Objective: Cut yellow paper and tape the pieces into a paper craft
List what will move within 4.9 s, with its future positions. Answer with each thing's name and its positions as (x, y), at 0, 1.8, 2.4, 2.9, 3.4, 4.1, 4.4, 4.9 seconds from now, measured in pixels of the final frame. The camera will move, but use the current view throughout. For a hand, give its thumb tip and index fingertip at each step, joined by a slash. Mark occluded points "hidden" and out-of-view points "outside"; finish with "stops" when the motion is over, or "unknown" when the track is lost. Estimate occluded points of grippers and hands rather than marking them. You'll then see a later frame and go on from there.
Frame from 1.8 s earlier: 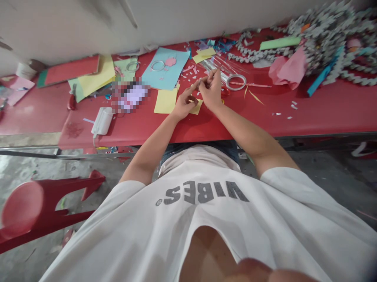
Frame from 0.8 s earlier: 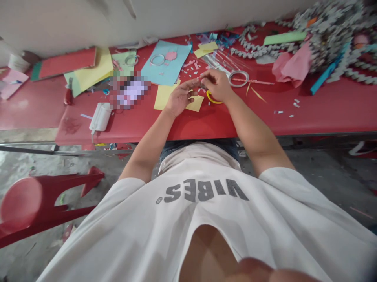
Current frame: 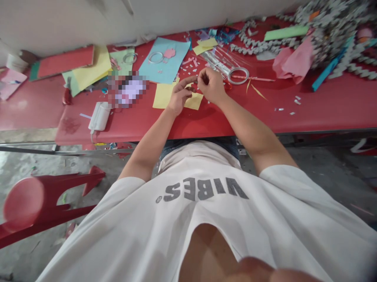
small yellow paper square: (194, 101) (196, 103) (192, 91) (194, 94) (197, 96) stops
left hand: (190, 92)/(196, 79) (192, 105)/(198, 86) (188, 81)/(186, 86) (193, 86)/(188, 87) (197, 87)/(191, 84) (196, 91)/(192, 87) stops
right hand: (194, 78)/(200, 82) (202, 71)/(207, 78) (201, 79)/(202, 77) (199, 82)/(199, 82) (196, 80)/(199, 82) (193, 85)/(199, 85) (194, 84)/(198, 86) (197, 79)/(199, 86)

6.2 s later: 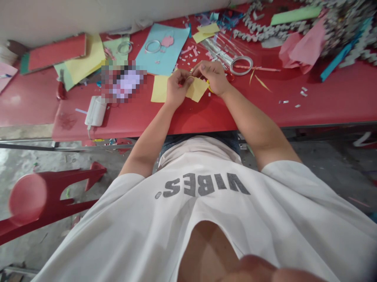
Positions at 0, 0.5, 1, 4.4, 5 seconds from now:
white tape roll: (242, 66) (242, 66) (242, 66) (226, 57) (192, 63)
left hand: (195, 76)/(189, 78) (195, 75)/(189, 75) (193, 75)/(189, 80) (189, 83)/(193, 79) (194, 86)/(193, 61)
right hand: (199, 62)/(195, 79) (188, 78)/(193, 77) (191, 75)/(192, 77) (204, 82)/(210, 81) (192, 83)/(194, 61)

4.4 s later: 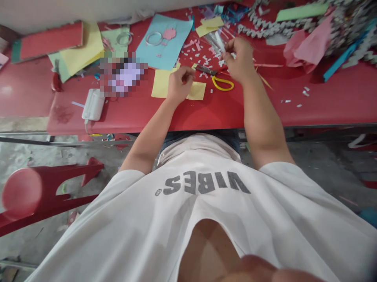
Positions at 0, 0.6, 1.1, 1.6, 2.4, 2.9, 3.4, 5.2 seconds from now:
white tape roll: (231, 52) (196, 57) (192, 62) (190, 62) (188, 66) (197, 60) (196, 64) (204, 66)
left hand: (191, 79)/(195, 74) (196, 81)/(196, 55) (197, 78)/(190, 53) (185, 65)/(186, 54) (173, 56)/(182, 63) (196, 74)/(192, 56) (199, 80)/(196, 55) (200, 79)/(194, 74)
right hand: (207, 78)/(213, 77) (194, 78)/(197, 56) (196, 76)/(197, 45) (193, 85)/(189, 67) (194, 83)/(189, 71) (195, 74)/(196, 71) (198, 77)/(200, 48) unknown

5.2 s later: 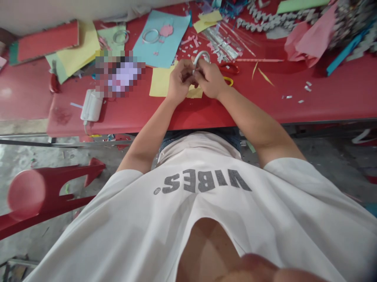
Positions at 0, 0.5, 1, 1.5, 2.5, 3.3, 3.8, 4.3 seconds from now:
white tape roll: (201, 63) (202, 61) (204, 61) (203, 62) (201, 65) (200, 64) (200, 62) (237, 60)
left hand: (198, 76)/(192, 71) (196, 76)/(196, 63) (195, 75)/(196, 70) (195, 76)/(191, 76) (185, 68)/(185, 66) (193, 73)/(194, 73) (188, 61)/(187, 74) (185, 55)/(185, 69)

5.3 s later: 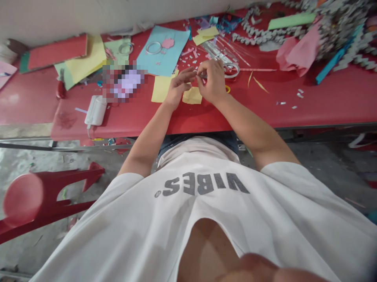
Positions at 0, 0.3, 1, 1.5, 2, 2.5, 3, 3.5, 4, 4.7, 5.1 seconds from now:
right hand: (199, 77)/(195, 74) (200, 76)/(197, 76) (202, 70)/(208, 68) (201, 69)/(208, 66) (201, 63)/(212, 65) (206, 71)/(207, 75) (192, 76)/(201, 72) (195, 73)/(200, 72) (192, 82)/(200, 77) (196, 75)/(199, 78) (197, 78)/(200, 80)

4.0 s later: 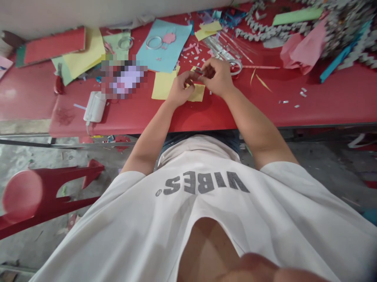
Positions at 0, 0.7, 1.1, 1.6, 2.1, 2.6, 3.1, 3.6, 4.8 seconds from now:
small yellow paper square: (196, 93) (196, 93) (196, 93) (196, 93) (196, 93) (196, 93) (201, 95) (196, 83) (195, 85)
left hand: (195, 90)/(199, 79) (185, 72)/(199, 70) (188, 73)/(199, 74) (192, 84)/(197, 78) (190, 80)/(193, 77) (193, 86)/(197, 75) (196, 98)/(193, 88) (194, 74)/(186, 79) (194, 75)/(192, 83)
right hand: (194, 78)/(202, 74) (199, 71)/(201, 75) (199, 74)/(202, 77) (196, 76)/(203, 78) (193, 77)/(195, 79) (194, 78)/(200, 79) (202, 65)/(204, 73) (196, 74)/(202, 77) (193, 76)/(198, 79)

